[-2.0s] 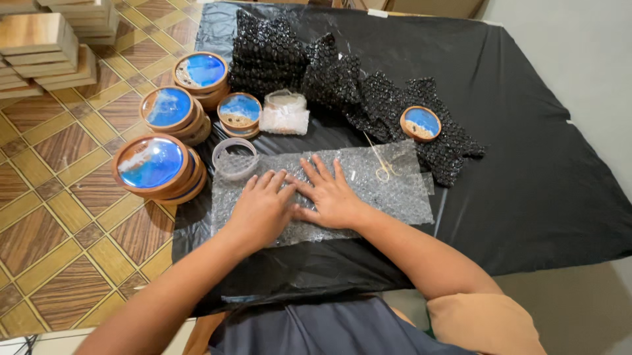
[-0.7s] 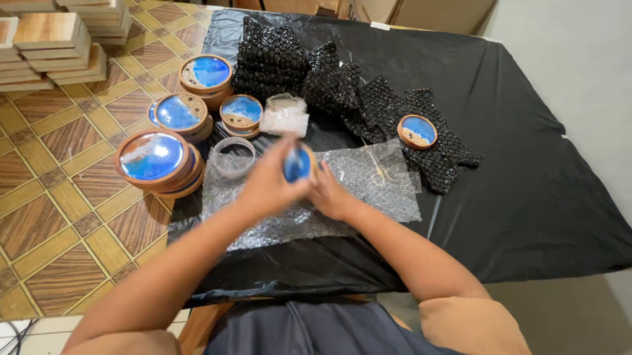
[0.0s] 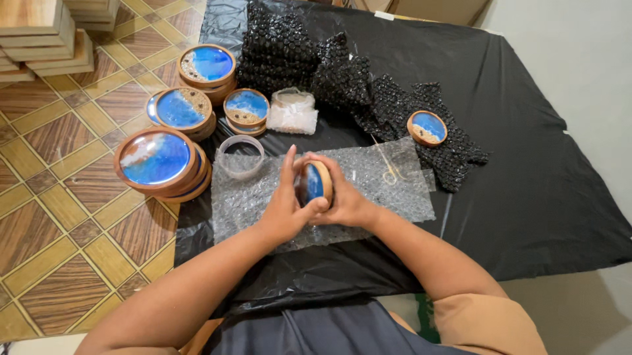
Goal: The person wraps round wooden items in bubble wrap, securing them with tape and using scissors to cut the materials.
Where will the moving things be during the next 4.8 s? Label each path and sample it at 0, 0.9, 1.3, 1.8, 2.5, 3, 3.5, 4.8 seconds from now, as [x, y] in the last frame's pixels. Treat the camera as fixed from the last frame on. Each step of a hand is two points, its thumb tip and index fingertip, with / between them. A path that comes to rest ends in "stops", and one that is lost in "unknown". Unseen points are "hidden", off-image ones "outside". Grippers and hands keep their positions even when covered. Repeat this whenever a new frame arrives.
round wooden coaster with blue resin: [315, 183] [311, 189] [311, 191] [315, 188] [312, 189] [312, 187] [308, 188] [298, 187]
left hand: [327, 202]/[292, 147] [281, 166]/[285, 147] [293, 171]/[302, 156] [316, 209]/[315, 170] [312, 217]/[314, 163] [309, 218]/[304, 163] [232, 161]/[229, 161] [237, 141]/[234, 128]
right hand: [305, 224]/[312, 154] [306, 228]/[302, 167] [304, 227]/[304, 169] [333, 171]/[340, 149] [406, 138]/[415, 134] [307, 221]/[308, 159] [305, 219]/[302, 164] [297, 220]/[297, 164]

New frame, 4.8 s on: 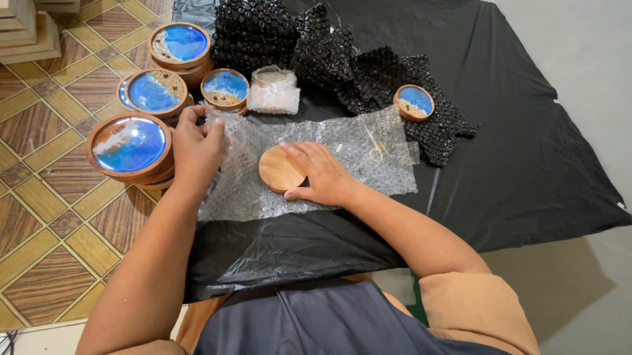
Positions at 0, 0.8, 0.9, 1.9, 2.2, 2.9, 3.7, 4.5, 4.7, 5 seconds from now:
clear bubble wrap sheet: [314, 168] [328, 164] [329, 163] [334, 166] [334, 166] [342, 162] [332, 157] stops
left hand: [217, 122]/[212, 110] [280, 170]/[283, 130] [282, 172]/[293, 145] [313, 199]/[314, 168] [313, 192]/[309, 171] [311, 191]/[312, 166] [268, 158]/[267, 141] [295, 177]/[294, 146] [299, 184]/[303, 157] [299, 185]/[303, 160]
right hand: [284, 201]/[282, 145] [298, 163]/[308, 164] [300, 161]/[307, 161] [390, 145]/[412, 138] [389, 138]/[399, 136] [406, 134]/[412, 132] [292, 185]/[302, 148] [290, 181]/[295, 144] [339, 145]/[351, 126] [388, 134]/[420, 126]

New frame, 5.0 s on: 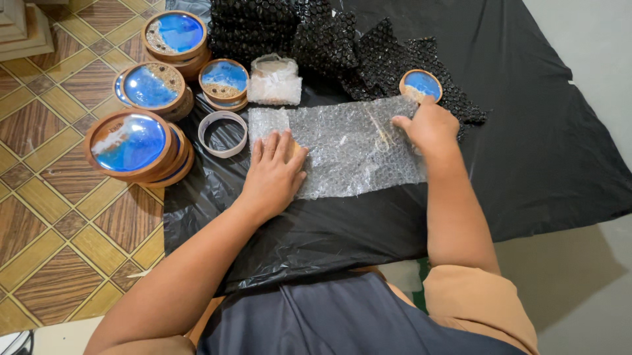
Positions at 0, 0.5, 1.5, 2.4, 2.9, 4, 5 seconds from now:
clear bubble wrap sheet: [338, 149] [341, 149] [343, 149] [328, 129] [272, 129] [279, 145] [270, 147]
left hand: [303, 176]/[306, 150] [304, 176]/[303, 151] [296, 172]/[301, 144] [283, 161]/[279, 157] [281, 164]/[286, 156] [296, 194]/[281, 180] [294, 189]/[288, 191]
right hand: [393, 120]/[426, 111] [412, 117]/[420, 111] [391, 129]/[405, 131] [373, 84]/[362, 75] [267, 87]/[262, 79] [304, 139]/[304, 102] [297, 155]/[292, 135]

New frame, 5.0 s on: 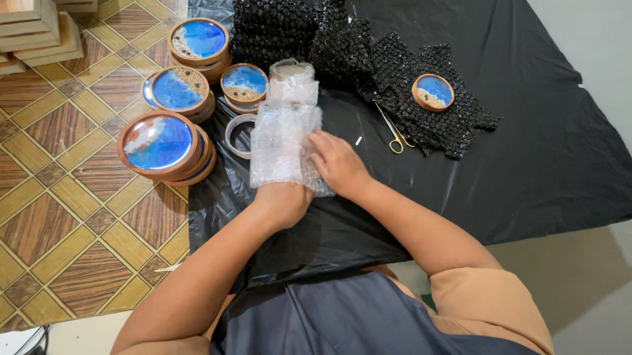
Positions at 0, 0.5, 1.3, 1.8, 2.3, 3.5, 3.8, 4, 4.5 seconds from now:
clear bubble wrap sheet: [287, 148] [290, 146] [296, 148] [291, 142] [266, 125] [306, 139] [324, 142] [342, 141] [350, 143]
left hand: [310, 189]/[304, 191] [294, 188]/[287, 150] [292, 146]/[263, 98] [278, 142]/[263, 126] [221, 111]/[213, 117] [293, 125]/[290, 121] [327, 142]/[345, 115] [315, 127]/[330, 120] [331, 175]/[325, 149]
right hand: [313, 156]/[308, 136] [304, 165]/[311, 140] [306, 161]/[312, 152] [298, 162]/[294, 152] [299, 165]/[287, 142] [357, 115]/[322, 118] [344, 158]/[342, 100] [372, 122]/[369, 95] [426, 120]/[413, 106]

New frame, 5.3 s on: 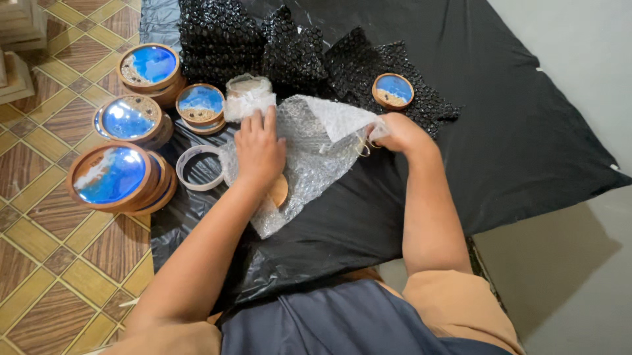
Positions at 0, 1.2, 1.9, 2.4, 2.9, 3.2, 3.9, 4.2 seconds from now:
clear bubble wrap sheet: [306, 153] [306, 146] [304, 151] [304, 140] stops
gold-handled scissors: [364, 141] [382, 172] [394, 204] [372, 207] [362, 200] [356, 194] [355, 194] [350, 188]
left hand: [282, 143]/[270, 107] [264, 140]/[269, 126] [312, 172]/[299, 140] [322, 185]/[318, 180] [321, 180]/[320, 179] [323, 180]/[321, 176] stops
right hand: [370, 142]/[367, 135] [395, 192]/[404, 187] [407, 236]/[405, 228] [392, 216]/[382, 238] [372, 209]/[371, 228] [365, 205]/[367, 224] [361, 209]/[370, 220] [355, 204]/[367, 212]

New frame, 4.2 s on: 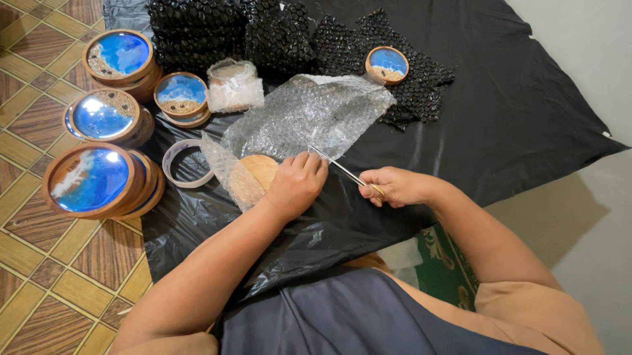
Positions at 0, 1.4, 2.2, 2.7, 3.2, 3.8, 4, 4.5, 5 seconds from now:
gold-handled scissors: [350, 175] [346, 167] [334, 159] [328, 153] [323, 147] [317, 141] [314, 139] [311, 136] [307, 130]
right hand: [356, 191]/[368, 199] [355, 173]/[357, 194] [343, 168]/[348, 183] [336, 164]/[344, 177] [333, 159]/[340, 171] [326, 152]/[334, 165] [323, 153]/[333, 161] [319, 150]/[329, 159] [316, 148]/[326, 156]

